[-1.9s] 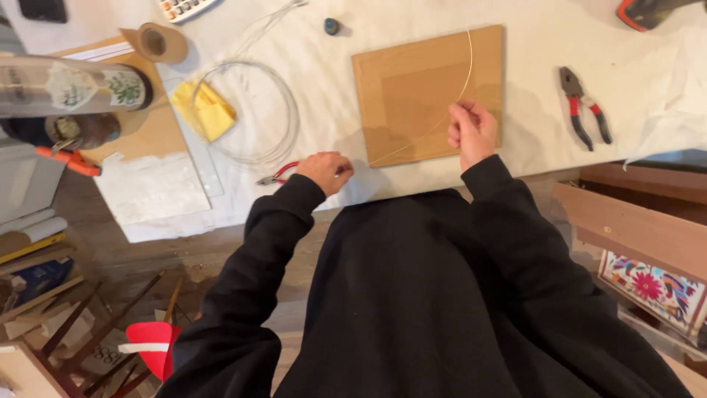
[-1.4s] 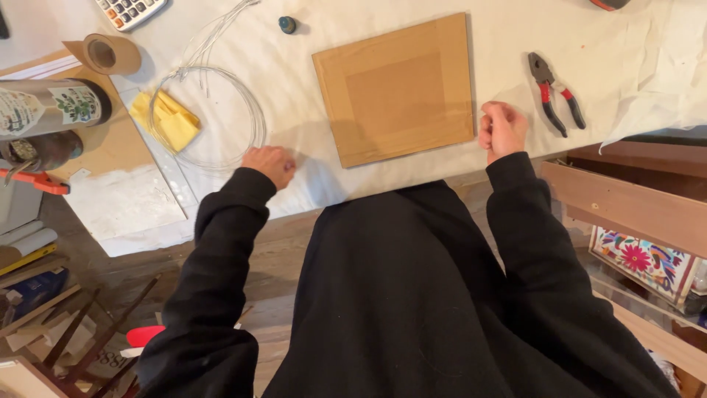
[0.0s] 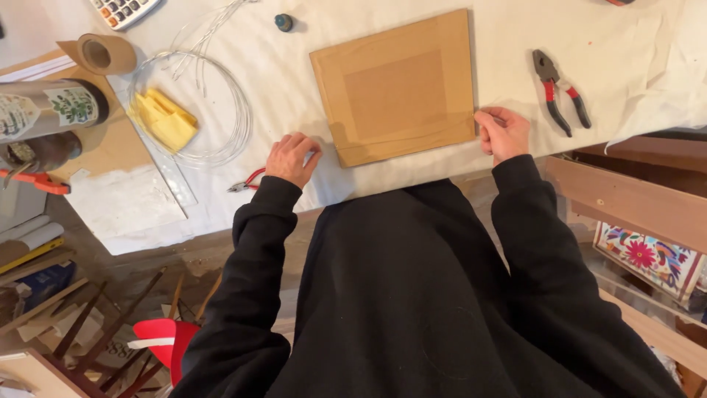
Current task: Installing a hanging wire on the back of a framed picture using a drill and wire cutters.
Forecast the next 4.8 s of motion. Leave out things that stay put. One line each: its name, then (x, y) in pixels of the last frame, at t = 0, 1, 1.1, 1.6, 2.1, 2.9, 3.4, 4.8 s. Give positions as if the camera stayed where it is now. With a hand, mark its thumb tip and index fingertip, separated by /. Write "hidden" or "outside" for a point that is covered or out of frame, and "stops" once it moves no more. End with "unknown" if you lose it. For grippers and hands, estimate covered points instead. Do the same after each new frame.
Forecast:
right hand: (478, 115)/(479, 115) (479, 115)/(481, 114) (480, 115)/(482, 114) (480, 117)/(480, 116) (480, 116)/(483, 115) (483, 111)/(484, 111) (482, 116)/(483, 114) (496, 101)/(497, 101)

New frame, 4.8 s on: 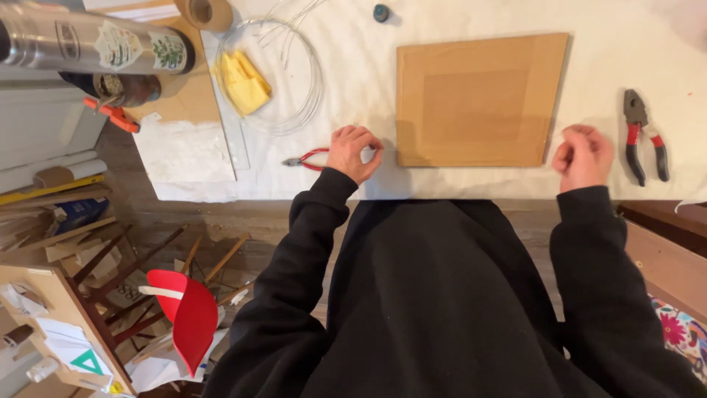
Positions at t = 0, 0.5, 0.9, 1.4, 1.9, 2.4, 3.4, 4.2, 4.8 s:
small red-handled wire cutters: (305, 160) (305, 160) (338, 167) (391, 176) (386, 160) (371, 144) (367, 137) (382, 139) (395, 158)
short length of hanging wire: (470, 161) (394, 138) (355, 131) (362, 109) (359, 106) (362, 93) (369, 89) (369, 111) (366, 129)
left hand: (378, 150)/(376, 148) (355, 172)/(352, 169) (325, 158)/(326, 154) (328, 145)/(329, 141) (330, 138)/(332, 132) (334, 132)/(335, 124) (343, 131)/(339, 126) (341, 139)/(342, 136) (336, 147)/(335, 144)
right hand: (570, 131)/(570, 132) (354, 176)/(345, 161) (348, 172)/(347, 168) (375, 196)/(378, 176) (370, 177)/(369, 161) (355, 163)/(355, 139) (355, 159)/(357, 141) (353, 150)/(372, 155) (368, 160)/(367, 152)

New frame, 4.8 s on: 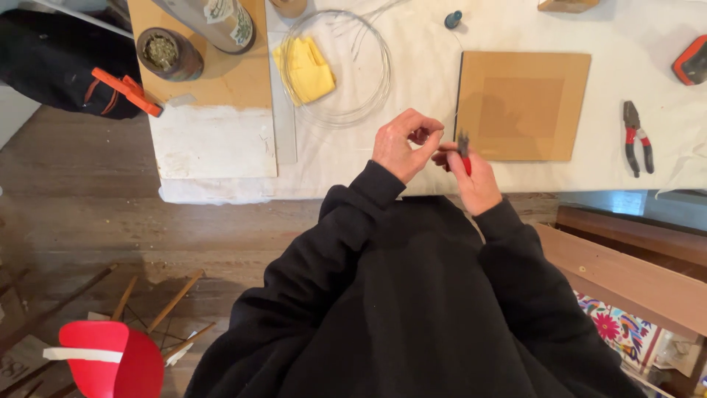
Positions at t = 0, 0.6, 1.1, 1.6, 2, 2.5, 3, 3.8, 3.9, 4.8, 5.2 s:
small red-handled wire cutters: (465, 153) (493, 119) (506, 117) (446, 137) (428, 141) (407, 147) (394, 157) stops
short length of hanging wire: (475, 114) (479, 110) (504, 114) hidden hidden hidden (554, 95) (528, 161) (525, 165) (498, 155) (498, 157)
left hand: (437, 132)/(437, 129) (436, 122)/(434, 119) (443, 102)/(440, 96) (433, 94)/(430, 73) (400, 83)/(413, 80) (417, 104)/(423, 96) (494, 145)/(502, 130) (459, 164)/(452, 158) (452, 163)/(446, 159) (428, 145)/(423, 148) (428, 143)/(423, 147)
right hand: (453, 150)/(444, 145) (461, 117)/(459, 112) (484, 113)/(481, 108) (436, 154)/(439, 153) (419, 157)/(423, 151) (413, 155)/(417, 137) (542, 116)/(531, 109) (557, 158)/(548, 156) (553, 160)/(546, 159) (561, 147)/(558, 148) (560, 150)/(557, 152)

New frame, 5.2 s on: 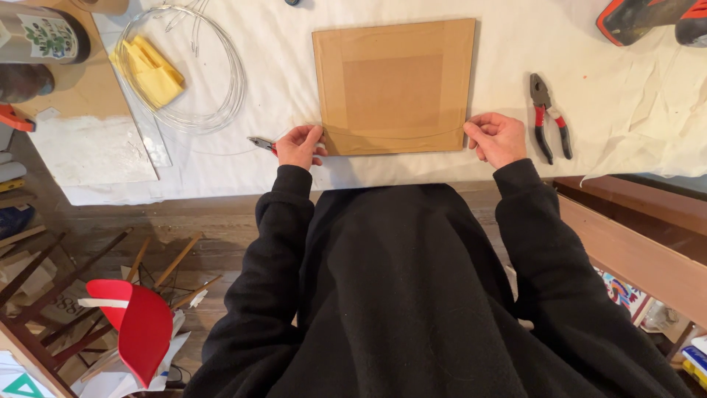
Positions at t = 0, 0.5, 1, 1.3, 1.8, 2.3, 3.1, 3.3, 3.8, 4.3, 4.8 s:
small red-handled wire cutters: (266, 145) (266, 145) (266, 145) (266, 145) (266, 145) (266, 145) (266, 145) (266, 145) (266, 145) (279, 165) (294, 192)
short length of hanging wire: (398, 138) (402, 136) (400, 139) (399, 138) (399, 138) (399, 138) (470, 139) (431, 149) (338, 174) (250, 198) (269, 102)
left hand: (318, 128)/(318, 131) (318, 129)/(321, 129) (317, 130)/(318, 131) (317, 129)/(319, 131) (315, 130)/(316, 132) (315, 129)/(316, 133) (356, 215)/(359, 205) (360, 232)/(362, 213) (197, 235)/(191, 217) (167, 222)/(169, 206) (215, 237)/(188, 190)
right hand: (467, 126)/(468, 127) (469, 126)/(469, 126) (469, 126)/(468, 126) (467, 126)/(469, 125) (468, 126)/(469, 126) (468, 127)/(469, 127) (527, 29)/(541, 33) (423, 84)/(436, 77) (239, 222)/(233, 203) (280, 186)/(278, 167) (269, 218)/(264, 208)

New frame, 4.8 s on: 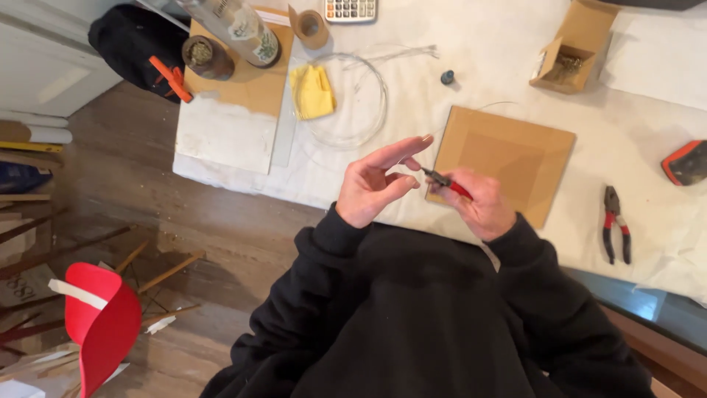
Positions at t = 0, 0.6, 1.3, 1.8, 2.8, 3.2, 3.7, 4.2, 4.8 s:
small red-handled wire cutters: (449, 184) (457, 172) (449, 172) (449, 165) (470, 172) (467, 169) (468, 172) (469, 171) (466, 160)
short length of hanging wire: (499, 103) (525, 110) (527, 112) (537, 137) (561, 199) (563, 201) (562, 199) (560, 200) (555, 265)
left hand: (410, 184)/(417, 139) (425, 179)/(439, 131) (430, 174)/(443, 127) (462, 185)/(461, 157) (492, 196)/(495, 188) (489, 186)/(501, 170) (488, 186)/(497, 183) (488, 185)/(491, 193) (491, 169)/(482, 186)
right hand: (439, 190)/(434, 183) (457, 182)/(459, 166) (443, 179)/(452, 168) (478, 162)/(452, 144) (525, 144)/(511, 137) (529, 141)/(513, 136) (529, 142)/(513, 139) (528, 142)/(512, 139) (528, 137)/(519, 130)

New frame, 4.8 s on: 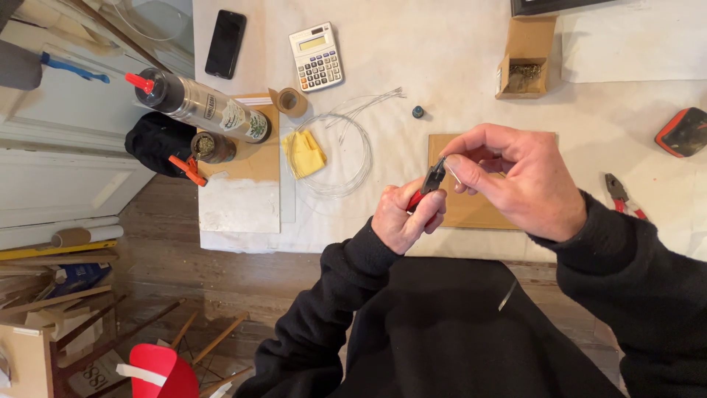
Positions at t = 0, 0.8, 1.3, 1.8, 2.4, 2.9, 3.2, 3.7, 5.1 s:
small red-handled wire cutters: (428, 187) (434, 189) (443, 219) (443, 224) (450, 215) (444, 204) (452, 209) (455, 208) (458, 204)
short length of hanging wire: (511, 273) (469, 159) (475, 200) (555, 221) (475, 180) (567, 244) (543, 211) (578, 245) (563, 209)
left hand: (439, 194)/(437, 210) (445, 198)/(444, 207) (454, 229)/(446, 239) (455, 238)/(447, 252) (464, 227)/(455, 240) (455, 219)/(442, 218) (461, 223)/(456, 228) (464, 223)/(454, 225) (466, 221)/(451, 220)
right hand: (450, 165)/(445, 160) (474, 179)/(478, 168) (533, 186)/(491, 167) (503, 161)/(498, 142) (497, 204)/(489, 180) (497, 203)/(481, 211) (499, 218)/(502, 183) (508, 185)/(494, 194) (505, 206)/(504, 197)

